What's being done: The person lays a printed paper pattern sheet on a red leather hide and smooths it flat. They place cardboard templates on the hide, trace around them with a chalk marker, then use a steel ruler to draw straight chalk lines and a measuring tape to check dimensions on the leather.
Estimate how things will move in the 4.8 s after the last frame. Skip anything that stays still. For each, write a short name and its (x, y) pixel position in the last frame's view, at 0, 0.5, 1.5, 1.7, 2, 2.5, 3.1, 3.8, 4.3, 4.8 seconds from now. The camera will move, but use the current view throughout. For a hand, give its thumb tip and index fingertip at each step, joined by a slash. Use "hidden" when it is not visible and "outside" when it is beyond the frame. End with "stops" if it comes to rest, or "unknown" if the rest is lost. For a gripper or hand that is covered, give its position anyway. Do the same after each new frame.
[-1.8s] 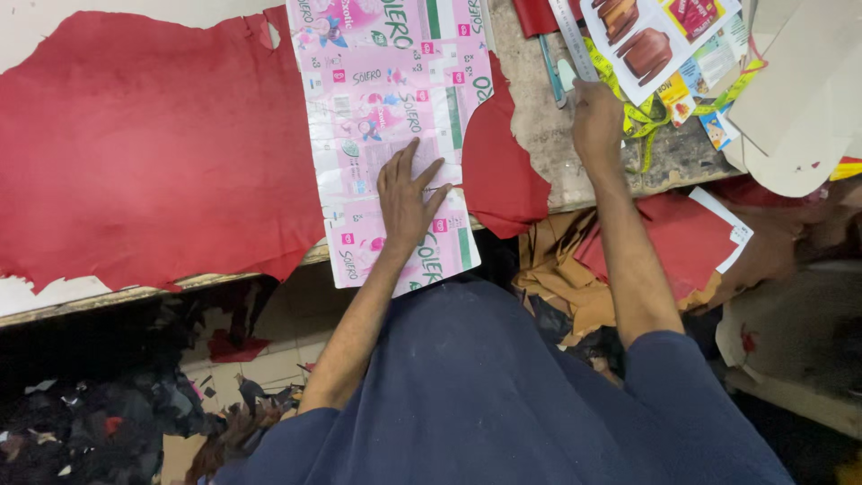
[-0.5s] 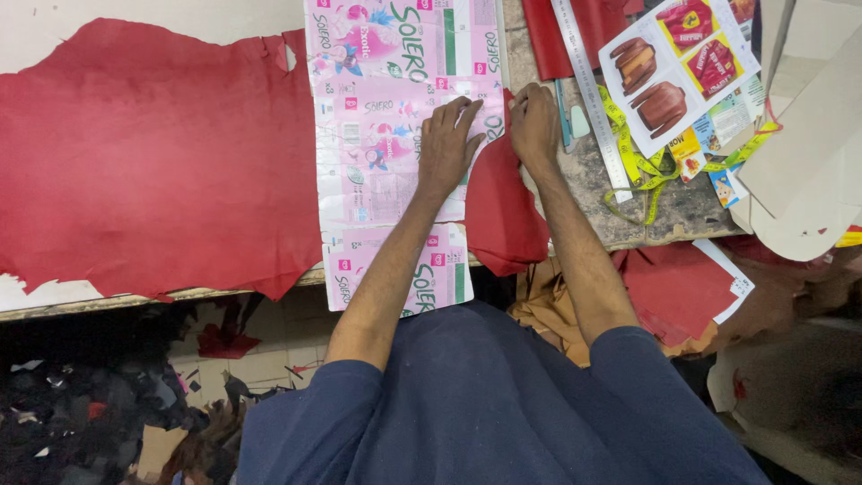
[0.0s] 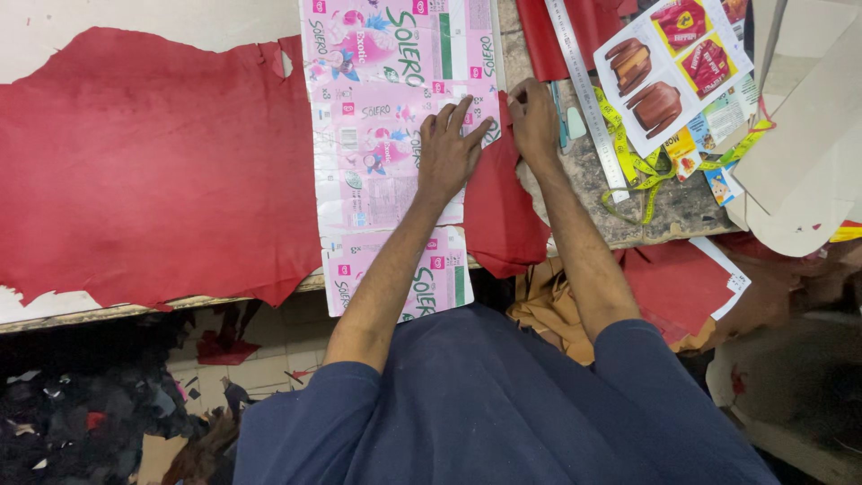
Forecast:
pink printed cardboard pattern template: (399, 145) (399, 145) (391, 158) (388, 159) (386, 158) (384, 160) (385, 163) (388, 151) stops
pale tailor's chalk: (575, 123) (575, 123) (575, 123) (575, 123) (575, 123) (575, 123) (575, 123) (555, 136) (501, 129) (499, 130)
left hand: (476, 146)/(488, 120) (474, 141)/(485, 117) (383, 204)/(332, 188) (381, 210)/(326, 190) (375, 210)/(319, 189) (373, 212)/(317, 191) (372, 213)/(316, 191) (454, 174)/(476, 106) (452, 172)/(487, 123) (445, 186)/(489, 121)
right hand: (504, 98)/(513, 92) (491, 95)/(503, 95) (457, 125)/(487, 88) (452, 119)/(484, 89) (454, 106)/(482, 94) (467, 96)/(475, 92) (472, 98)/(480, 94) (551, 138)/(566, 126) (496, 137)/(505, 113) (496, 136)/(501, 116)

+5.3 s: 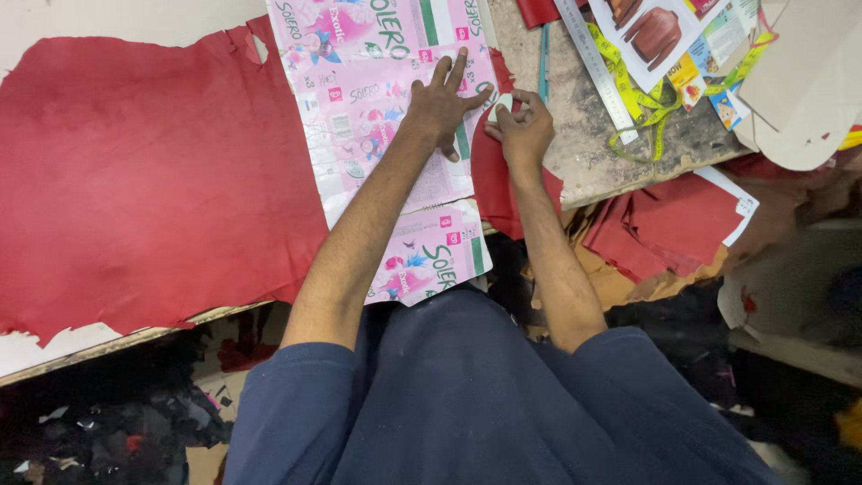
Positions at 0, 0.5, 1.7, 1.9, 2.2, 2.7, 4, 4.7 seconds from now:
pale tailor's chalk: (502, 105) (481, 161) (360, 193) (338, 199) (459, 187) hidden (460, 299) (377, 309)
steel ruler: (590, 54) (590, 54) (590, 54) (590, 54) (590, 54) (578, 28) (397, 142) (302, 150)
left hand: (449, 165)/(493, 87) (458, 176)/(501, 86) (412, 98)/(421, 79) (392, 82)/(414, 66) (396, 147)/(410, 98) (394, 175)/(413, 101) (343, 121)/(338, 83) (327, 161)/(300, 99)
right hand: (499, 103)/(509, 87) (480, 171)/(482, 152) (363, 205)/(367, 192) (351, 211)/(351, 185) (467, 190)/(466, 175) (632, 113)/(637, 86) (443, 285)/(442, 280) (362, 295)/(361, 295)

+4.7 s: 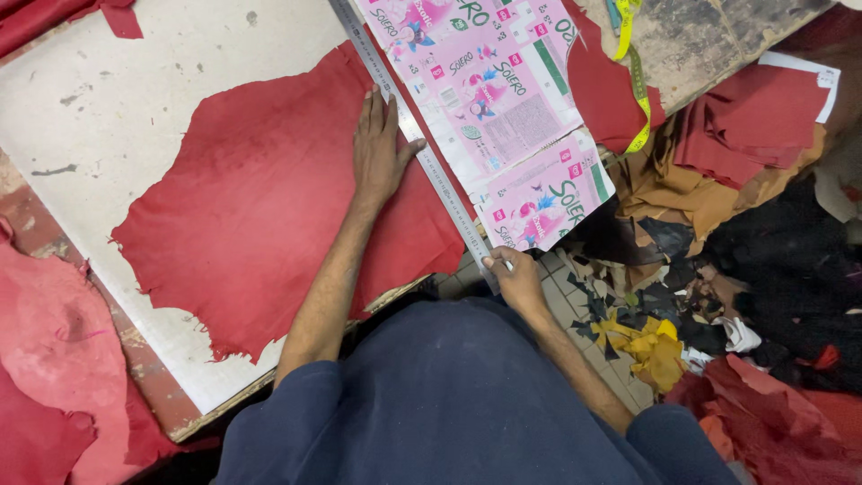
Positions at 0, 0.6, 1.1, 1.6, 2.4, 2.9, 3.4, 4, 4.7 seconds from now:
pale tailor's chalk: (508, 264) (513, 259) (525, 271) (492, 194) (438, 121) (426, 108) (402, 72) (437, 131) (480, 215)
left hand: (424, 144)/(390, 95) (431, 151)/(389, 87) (438, 174)/(388, 90) (440, 174)/(407, 88) (430, 164)/(416, 94) (397, 108)/(401, 36) (397, 105)/(400, 35) (401, 102)/(403, 33) (392, 101)/(401, 32)
right hand: (486, 259)/(483, 261) (490, 253)/(488, 254) (501, 272)/(512, 254) (494, 215)/(465, 179) (432, 125)/(433, 100) (422, 113)/(425, 97) (396, 76)/(394, 55) (434, 140)/(435, 123) (479, 223)/(481, 205)

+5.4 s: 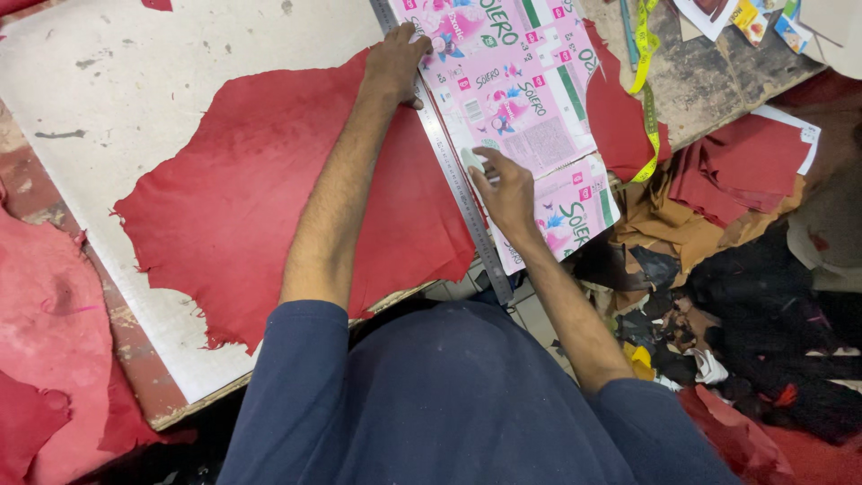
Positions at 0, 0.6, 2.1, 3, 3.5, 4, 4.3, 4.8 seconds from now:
pale tailor's chalk: (473, 159) (435, 89) (488, 284) (735, 380) (782, 195) (726, 108) (591, 271) (602, 236)
steel ruler: (442, 148) (442, 148) (431, 125) (580, 237) (841, 57) (770, 20) (744, 66) (744, 66)
left hand: (417, 109)/(432, 44) (423, 110)/(433, 42) (511, 166)/(540, 145) (496, 127)/(526, 147) (525, 166)/(528, 128) (516, 169)/(527, 157) (499, 173)/(525, 163) (497, 160)/(527, 148)
right hand: (470, 168)/(475, 147) (428, 92)/(429, 72) (489, 288)/(488, 282) (731, 386)/(718, 374) (782, 190)/(782, 180) (728, 104)/(740, 98) (588, 270)/(580, 265) (604, 238)/(592, 236)

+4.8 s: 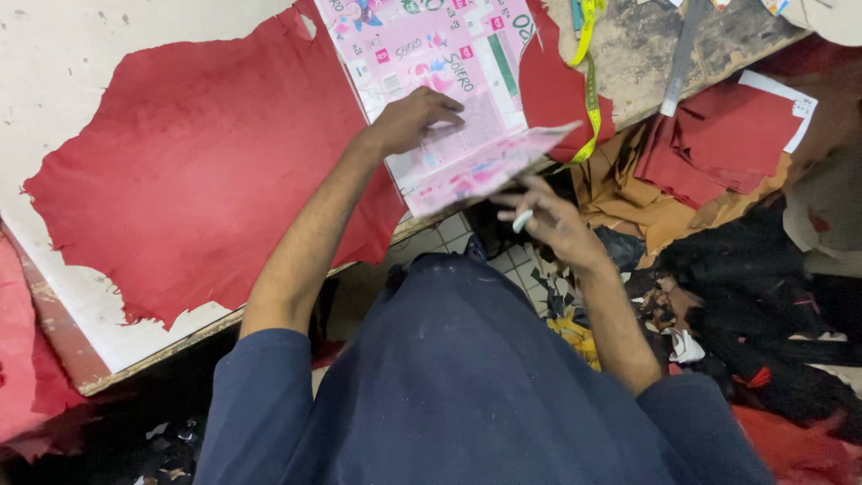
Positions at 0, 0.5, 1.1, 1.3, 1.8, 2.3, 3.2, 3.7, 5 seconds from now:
pink printed cardboard pattern template: (438, 78) (429, 62) (429, 62) (429, 62) (429, 62) (429, 62) (429, 62) (429, 62) (420, 35)
pale tailor's chalk: (523, 220) (463, 176) (516, 150) (513, 155) (408, 186) (474, 126) (600, 12) stops
left hand: (435, 134)/(465, 122) (373, 67)/(368, 39) (405, 184)/(420, 163) (403, 182)/(419, 166) (407, 160)/(450, 130) (400, 177)/(468, 130) (430, 141)/(474, 124) (444, 165)/(488, 135) (384, 177)/(385, 151)
right hand: (526, 221)/(518, 218) (472, 178)/(471, 167) (523, 154)/(523, 126) (521, 158)/(520, 127) (435, 191)/(418, 181) (446, 179)/(436, 174) outside (407, 16)/outside (499, 167)/(525, 113)

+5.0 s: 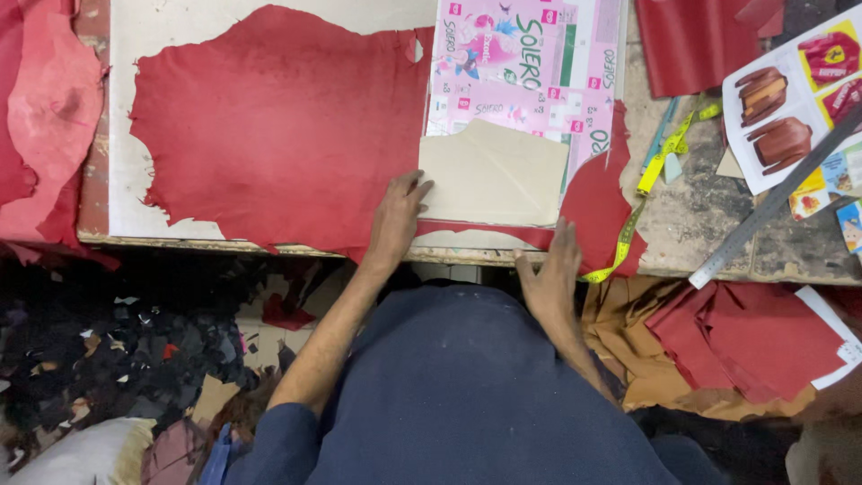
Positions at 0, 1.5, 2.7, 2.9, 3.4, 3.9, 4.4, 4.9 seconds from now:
pink printed cardboard pattern template: (509, 108) (368, 57) (329, 66) stops
pale tailor's chalk: (672, 167) (672, 167) (693, 160) (527, 121) (385, 126) (365, 120) (316, 101) (275, 82)
left hand: (415, 205)/(428, 184) (319, 173)/(322, 150) (290, 197)/(248, 181) (404, 189)/(376, 157) (422, 177)/(395, 143) (429, 184)/(397, 148) stops
right hand: (517, 251)/(564, 218) (359, 205)/(349, 176) (696, 167)/(709, 157) (535, 124)/(535, 113) (399, 132)/(384, 114) (379, 125)/(366, 110) (329, 105)/(317, 91) (285, 86)/(274, 72)

